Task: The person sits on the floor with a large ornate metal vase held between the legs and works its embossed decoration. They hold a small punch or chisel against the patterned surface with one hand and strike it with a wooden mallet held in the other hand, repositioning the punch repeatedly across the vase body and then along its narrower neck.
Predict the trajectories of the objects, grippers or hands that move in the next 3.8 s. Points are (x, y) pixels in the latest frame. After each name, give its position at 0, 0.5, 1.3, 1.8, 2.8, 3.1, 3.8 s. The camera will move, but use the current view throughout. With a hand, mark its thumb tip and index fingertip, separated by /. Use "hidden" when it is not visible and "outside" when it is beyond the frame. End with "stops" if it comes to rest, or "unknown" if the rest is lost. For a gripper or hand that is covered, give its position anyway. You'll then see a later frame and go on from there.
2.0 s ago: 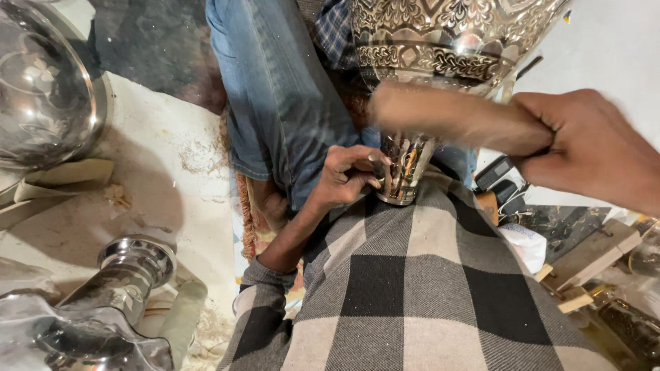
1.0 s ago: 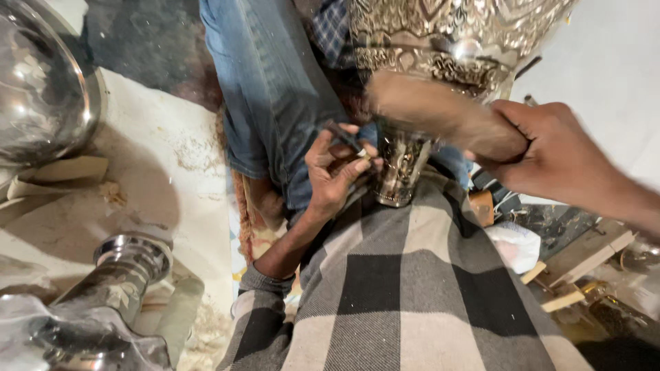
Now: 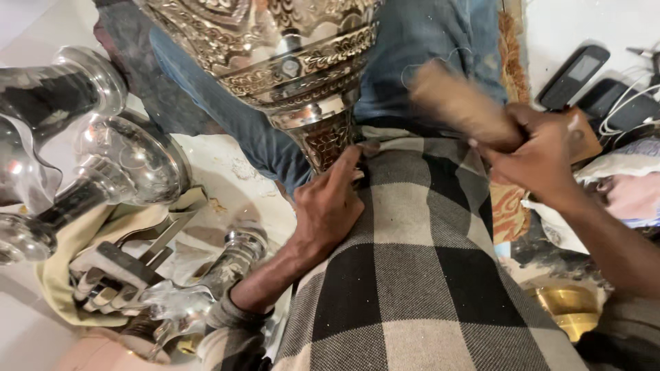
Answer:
large ornate engraved metal vase: (284, 46) (275, 48) (273, 52) (273, 52) (275, 53) (287, 60) (298, 56)
wooden mallet stick: (476, 111) (448, 131) (460, 130) (458, 136) (449, 134) (444, 92) (446, 97)
small metal punch: (364, 154) (355, 159) (357, 158) (358, 157) (358, 161) (298, 170) (361, 155)
left hand: (343, 181)/(354, 149) (336, 185)/(344, 148) (335, 185)/(344, 150) (335, 188)/(346, 149) (333, 178)/(342, 152) (319, 169)/(303, 155) (361, 172)/(351, 143)
right hand: (482, 148)/(492, 127) (475, 160)/(476, 137) (470, 166)/(471, 153) (474, 170)/(480, 148) (474, 161)/(481, 141) (441, 139)/(449, 123) (441, 145)/(470, 127)

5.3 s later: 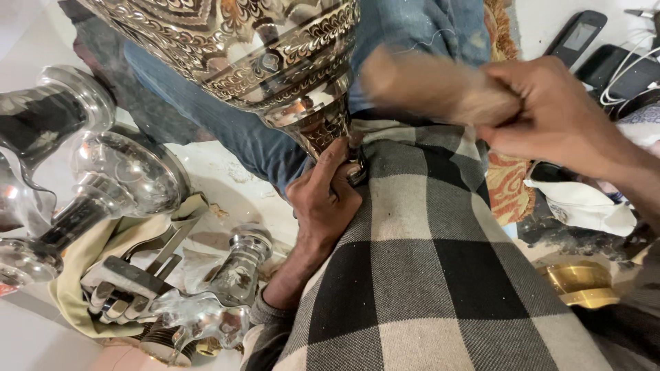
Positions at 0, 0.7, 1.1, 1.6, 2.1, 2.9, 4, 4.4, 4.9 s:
large ornate engraved metal vase: (260, 46) (257, 46) (257, 49) (256, 48) (259, 53) (266, 54) (279, 58) (283, 60) (284, 56)
wooden mallet stick: (454, 91) (457, 97) (449, 107) (472, 114) (486, 67) (528, 44) (443, 109) (461, 116) (481, 89)
small metal punch: (354, 144) (355, 145) (357, 148) (359, 149) (361, 144) (341, 164) hidden hidden (360, 154)
left hand: (341, 166)/(339, 139) (335, 169)/(340, 139) (334, 177)/(342, 143) (334, 182)/(343, 142) (336, 179)/(346, 135) (333, 166)/(329, 151) (334, 176)/(339, 149) (334, 178)/(342, 147) (338, 173)/(348, 146)
right hand: (485, 137)/(479, 107) (487, 141)/(481, 110) (479, 146)/(472, 120) (494, 153)/(495, 113) (483, 130)/(497, 115) (461, 87)/(474, 83) (483, 133)/(485, 107) (494, 145)/(496, 109) (494, 121)/(496, 99)

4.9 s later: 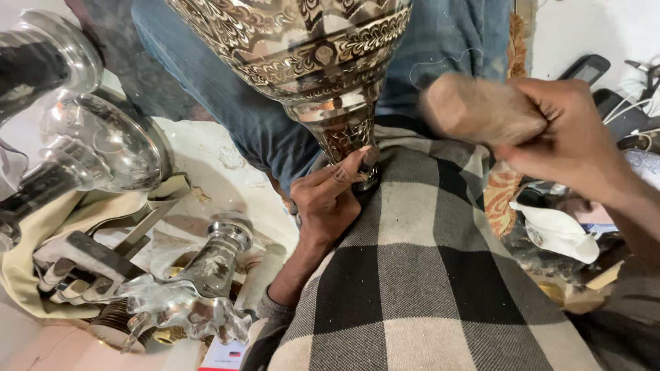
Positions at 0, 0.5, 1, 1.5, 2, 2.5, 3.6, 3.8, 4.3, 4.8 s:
large ornate engraved metal vase: (307, 46) (311, 46) (312, 46) (320, 46) (335, 44) (341, 46) (348, 40) (348, 38) (343, 39) (350, 36)
wooden mallet stick: (490, 111) (483, 141) (484, 99) (438, 103) (429, 122) (431, 128) (480, 110) (464, 123) (483, 100) (445, 84)
small metal punch: (368, 158) (376, 155) (376, 148) (363, 157) hidden hidden (395, 152) (395, 151) (396, 148) (379, 158)
left hand: (341, 173)/(360, 149) (341, 177)/(366, 145) (346, 173)/(364, 140) (344, 165)/(354, 147) (350, 172)/(361, 150) (355, 173)/(367, 149) (360, 176)/(379, 150) (359, 177)/(378, 145) (365, 170)/(384, 149) (354, 173)/(367, 145)
right hand: (497, 144)/(502, 124) (507, 154)/(506, 124) (495, 134)/(501, 114) (460, 139)/(464, 119) (469, 141)/(465, 119) (473, 149)/(466, 126) (488, 143)/(488, 124) (490, 151)/(482, 118) (506, 130)/(502, 109) (462, 128)/(466, 108)

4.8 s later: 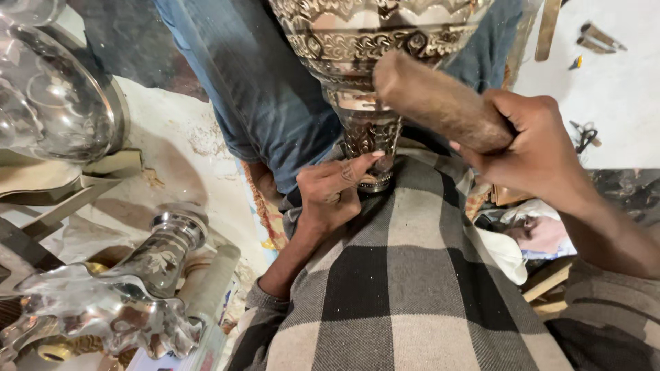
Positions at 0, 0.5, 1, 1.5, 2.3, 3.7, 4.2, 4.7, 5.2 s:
large ornate engraved metal vase: (376, 43) (392, 39) (401, 40) (403, 38) (405, 35) (415, 26) (425, 15) (427, 14) (429, 19)
wooden mallet stick: (452, 107) (437, 114) (463, 134) (460, 132) (490, 142) (456, 109) (502, 91) (479, 122) (484, 130)
small metal punch: (379, 165) (384, 159) (387, 162) (390, 164) hidden (391, 152) (405, 149) hidden hidden
left hand: (348, 177)/(374, 149) (357, 174)/(376, 151) (363, 175)/(383, 152) (361, 176)/(383, 157) (366, 177)/(391, 151) (364, 162)/(381, 148) (372, 167)/(392, 143) (372, 168)/(393, 144) (374, 168)/(391, 154)
right hand: (460, 149)/(467, 132) (485, 147)/(476, 126) (494, 165)/(485, 137) (468, 165)/(463, 132) (512, 167)/(511, 149) (473, 139)/(483, 139) (532, 149)/(527, 119) (522, 153)/(522, 129) (531, 153)/(520, 121)

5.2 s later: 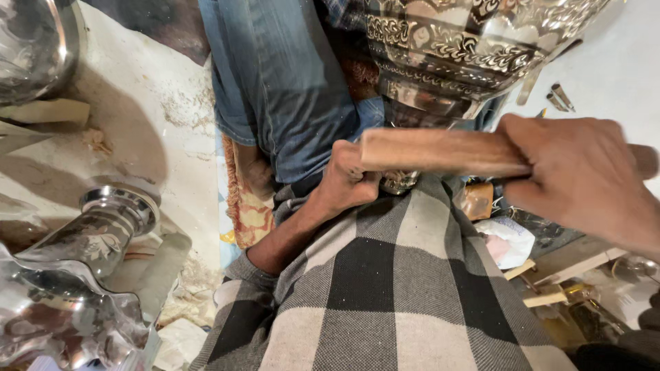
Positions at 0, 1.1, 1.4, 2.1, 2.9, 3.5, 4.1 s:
large ornate engraved metal vase: (464, 43) (465, 36) (462, 31) (453, 46) (477, 33) (485, 28) (491, 21)
wooden mallet stick: (480, 154) (489, 111) (554, 65) (501, 80) (439, 124) (444, 109) (449, 91)
small metal punch: hidden (419, 153) (390, 132) (400, 142) (399, 141) (399, 140) (407, 142)
left hand: (376, 172)/(401, 161) (377, 165)/(409, 143) (387, 155)/(394, 126) (384, 148)/(402, 132) (390, 145)/(403, 145) (388, 147)/(407, 137) (390, 147)/(408, 138)
right hand: (516, 181)/(512, 151) (493, 166)/(492, 141) (484, 160)/(489, 125) (480, 169)/(481, 131) (504, 171)/(503, 144) (513, 171)/(511, 140) (528, 166)/(530, 131)

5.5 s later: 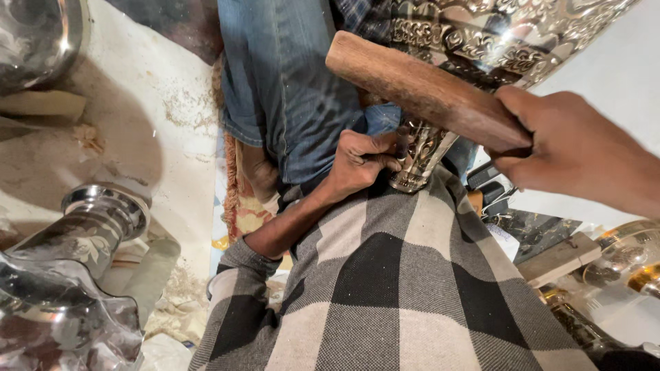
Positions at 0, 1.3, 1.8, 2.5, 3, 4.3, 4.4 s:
large ornate engraved metal vase: (489, 41) (495, 35) (495, 37) (503, 31) (491, 31) (475, 47) (475, 49)
wooden mallet stick: (443, 99) (449, 124) (448, 134) (449, 84) (445, 111) (464, 247) (478, 284)
small metal punch: (401, 144) (403, 153) (407, 149) (413, 145) (399, 132) (420, 207) (420, 210)
left hand: (385, 160)/(406, 137) (393, 152)/(408, 148) (389, 157)/(407, 146) (390, 159)/(412, 144) (399, 150)/(405, 124) (407, 186)/(426, 204) (405, 186)/(425, 208)
right hand: (505, 168)/(506, 128) (514, 173)/(522, 140) (507, 173)/(512, 143) (507, 161)/(510, 121) (499, 172)/(502, 139) (474, 227)/(488, 235) (486, 235)/(493, 241)

